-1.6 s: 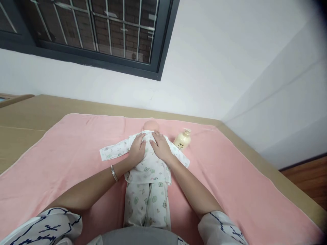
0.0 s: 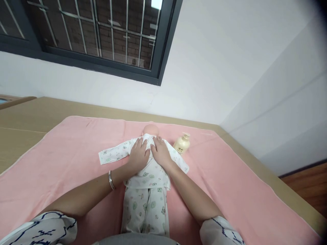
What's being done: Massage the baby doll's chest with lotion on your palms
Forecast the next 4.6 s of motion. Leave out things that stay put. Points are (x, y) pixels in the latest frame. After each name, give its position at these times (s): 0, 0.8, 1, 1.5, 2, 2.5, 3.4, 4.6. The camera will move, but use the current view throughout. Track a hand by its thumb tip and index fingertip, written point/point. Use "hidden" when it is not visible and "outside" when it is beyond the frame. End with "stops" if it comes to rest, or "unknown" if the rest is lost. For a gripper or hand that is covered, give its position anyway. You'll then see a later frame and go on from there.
right hand: (152, 144)/(153, 136) (151, 147)/(152, 139) (156, 144)/(155, 137) (155, 145)/(153, 137) (152, 148)/(152, 139) (149, 150)/(151, 137) (149, 147)/(150, 139) (155, 144)/(152, 138)

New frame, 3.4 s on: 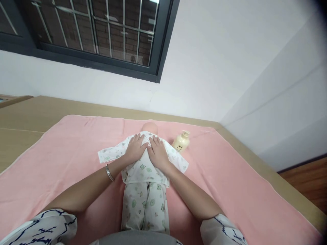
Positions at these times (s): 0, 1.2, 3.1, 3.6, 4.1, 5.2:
baby doll in white patterned pajamas: (146, 168) (146, 169) (141, 167) (141, 168) (146, 165) (138, 153)
right hand: (148, 145)/(149, 137) (154, 143)/(152, 136) (150, 145)/(148, 138) (150, 146)/(148, 138) (154, 143)/(150, 134) (166, 136)/(167, 127)

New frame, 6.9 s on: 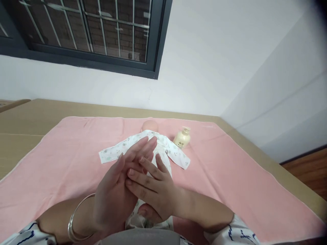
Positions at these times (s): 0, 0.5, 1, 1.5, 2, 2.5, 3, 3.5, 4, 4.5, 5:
baby doll in white patterned pajamas: (160, 151) (160, 151) (147, 168) stops
left hand: (123, 148)/(148, 138) (146, 137)/(148, 131) (143, 139)/(145, 133) (143, 140)/(145, 134) (146, 143)/(147, 135) (149, 146)/(149, 137) (149, 146)/(148, 138) (147, 142)/(147, 135) stops
right hand: (138, 207)/(124, 181) (145, 153)/(138, 144) (149, 144)/(150, 135) (151, 141)/(153, 134) (153, 140)/(155, 133) (153, 140)/(155, 134) (153, 141)/(152, 136) stops

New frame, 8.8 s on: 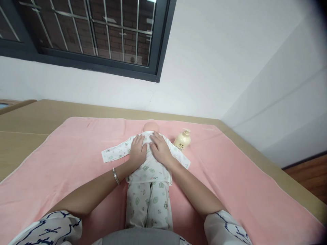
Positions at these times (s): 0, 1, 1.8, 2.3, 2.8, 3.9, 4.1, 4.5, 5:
baby doll in white patterned pajamas: (150, 167) (165, 165) (165, 165) (165, 165) (165, 165) (149, 168) stops
left hand: (145, 143)/(146, 136) (164, 122)/(175, 128) (163, 132)/(171, 131) unknown
right hand: (151, 143)/(149, 135) (186, 129)/(186, 122) (146, 154)/(154, 132) (123, 217)/(124, 172) (125, 190)/(125, 156) (146, 145)/(146, 137) (150, 144)/(152, 136) (150, 142)/(152, 135) (151, 146)/(152, 142)

